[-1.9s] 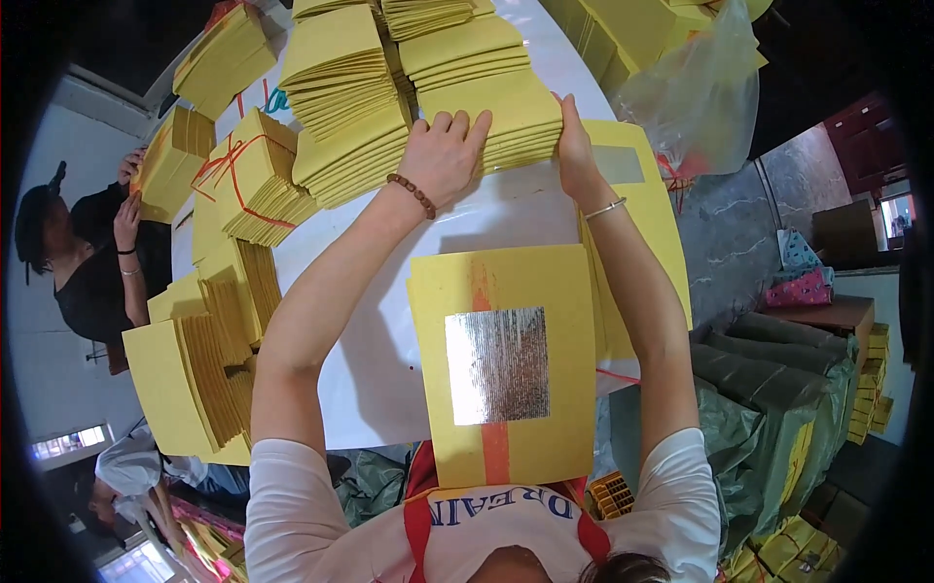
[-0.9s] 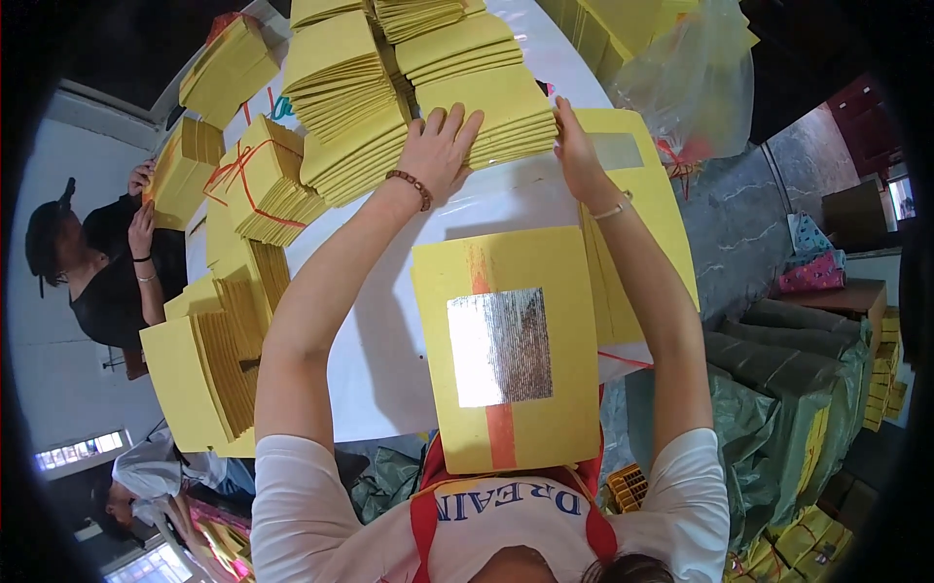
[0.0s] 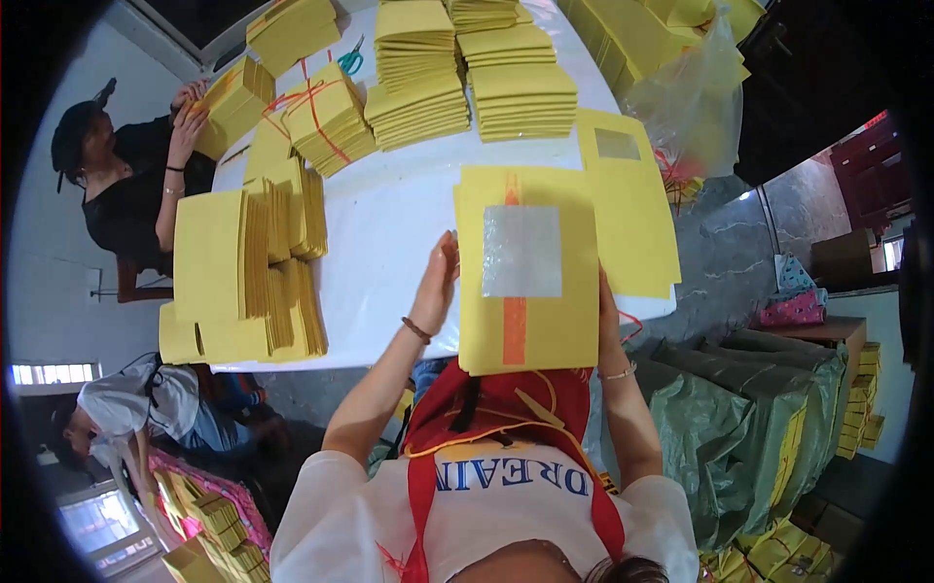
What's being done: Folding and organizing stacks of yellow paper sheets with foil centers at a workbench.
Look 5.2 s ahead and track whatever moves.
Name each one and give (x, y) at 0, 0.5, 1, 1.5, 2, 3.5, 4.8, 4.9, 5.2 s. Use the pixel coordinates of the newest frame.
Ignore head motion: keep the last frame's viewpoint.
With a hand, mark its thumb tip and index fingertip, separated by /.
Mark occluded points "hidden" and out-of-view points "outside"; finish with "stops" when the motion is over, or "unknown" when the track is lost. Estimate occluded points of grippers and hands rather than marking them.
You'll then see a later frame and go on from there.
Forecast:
stack of unfolded yellow sheets with foil centers: (527, 267) (529, 260) (521, 260) (522, 268) (526, 270) (521, 275) (520, 294) stops
left hand: (436, 248)/(450, 230) (450, 257)/(466, 244) (423, 183)/(453, 177) (416, 170)/(458, 158) (425, 266)/(452, 248) (432, 300)/(456, 264) (483, 356)/(483, 348) (482, 355)/(482, 348) (482, 341)/(482, 336)
right hand: (600, 273)/(582, 253) (591, 267)/(571, 252) (618, 179)/(574, 168) (601, 165)/(565, 153) (623, 263)/(593, 240) (628, 300)/(595, 262) (600, 320)/(573, 324) (602, 320)/(574, 324) (608, 317)/(574, 319)

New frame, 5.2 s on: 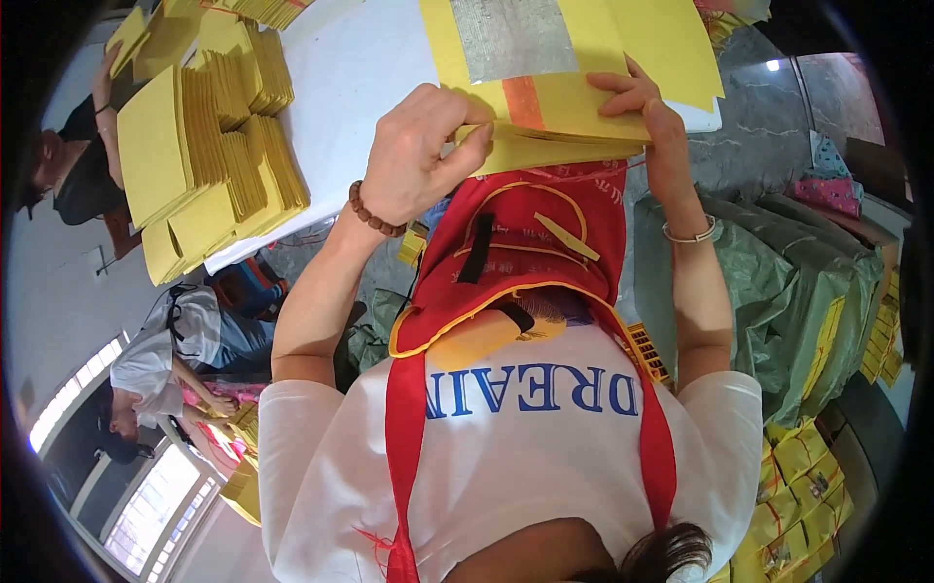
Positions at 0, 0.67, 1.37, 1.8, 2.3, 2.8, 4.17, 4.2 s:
left hand: (480, 133)/(479, 127) (478, 118)/(476, 115) (478, 119)/(478, 119) (477, 123)/(479, 121) (470, 127)/(470, 126) (476, 136)/(476, 135) (507, 125)/(507, 111) (504, 121)/(505, 108)
right hand: (648, 102)/(602, 111) (650, 120)/(599, 106) (620, 125)/(601, 101) (601, 139)/(598, 98) (599, 142)/(598, 95) (598, 144)/(597, 94) (633, 115)/(602, 88) (632, 118)/(603, 88)

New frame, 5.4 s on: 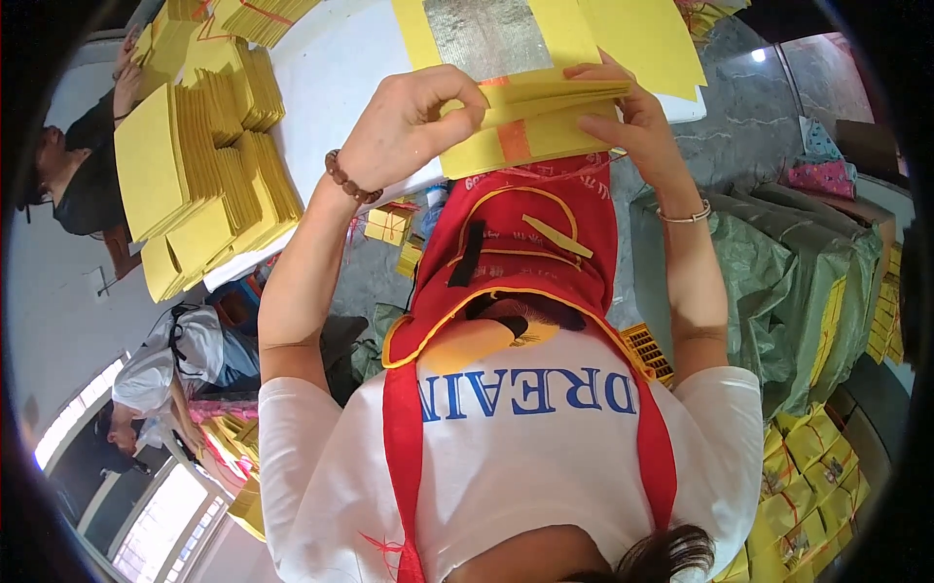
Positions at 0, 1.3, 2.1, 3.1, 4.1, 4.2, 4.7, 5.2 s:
thin bunch of yellow foil sheets: (492, 48) (532, 86) (504, 61) (506, 59) (506, 62) (505, 63) (505, 57) outside
left hand: (470, 119)/(471, 114) (448, 131)/(455, 102) (439, 82)/(418, 37) (437, 75)/(422, 31) (537, 106)/(537, 37) (534, 109)/(535, 40) (536, 122)/(539, 64) (374, 34)/outside
right hand: (582, 119)/(573, 84) (604, 140)/(597, 109) (585, 80)/(581, 49) (577, 66)/(577, 41) (558, 124)/(568, 65) (543, 159)/(549, 98) (558, 151)/(560, 88) (629, 105)/(662, 33)

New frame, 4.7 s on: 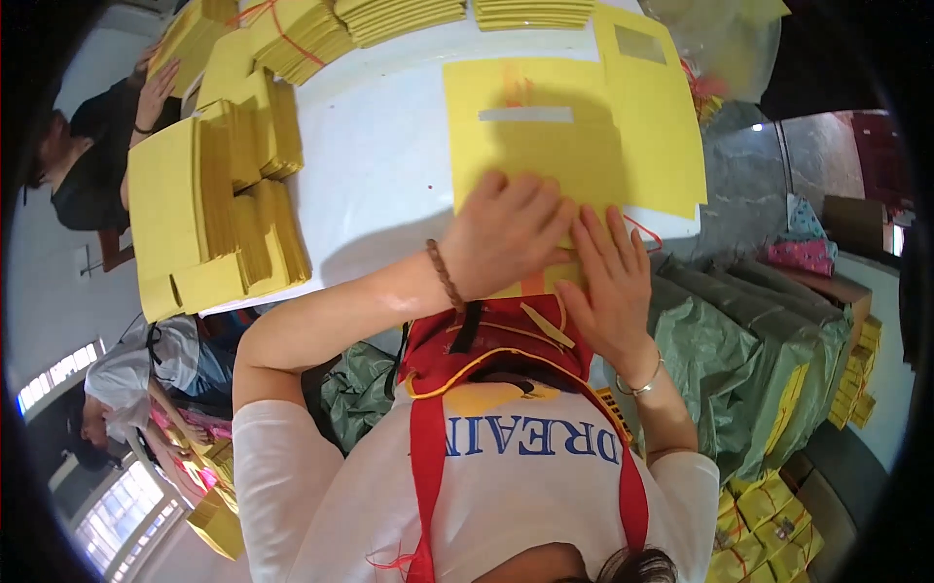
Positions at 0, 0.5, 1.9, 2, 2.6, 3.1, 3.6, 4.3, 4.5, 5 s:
thin bunch of yellow foil sheets: (537, 181) (494, 92) (379, 141) stops
thin bunch of yellow foil sheets: hidden (527, 167) (532, 174) (531, 175) (529, 176) (532, 169) (539, 227) (537, 183) stops
left hand: (551, 250)/(567, 198) (423, 146)/(452, 94) (499, 290)/(518, 259) (503, 288)/(513, 265) (499, 256)/(495, 250) (498, 273)/(512, 231) (462, 263)/(492, 231) (473, 204)/(459, 159) (470, 203)/(439, 142) (473, 195)/(444, 134)
right hand: (565, 280)/(580, 222) (637, 252)/(686, 190) (593, 242)/(587, 223) (603, 235)/(590, 221) (641, 227)/(593, 218) (597, 232)/(594, 201) (607, 268)/(608, 242) (596, 223)/(603, 189) (596, 215)/(599, 186) (595, 200)/(598, 177)

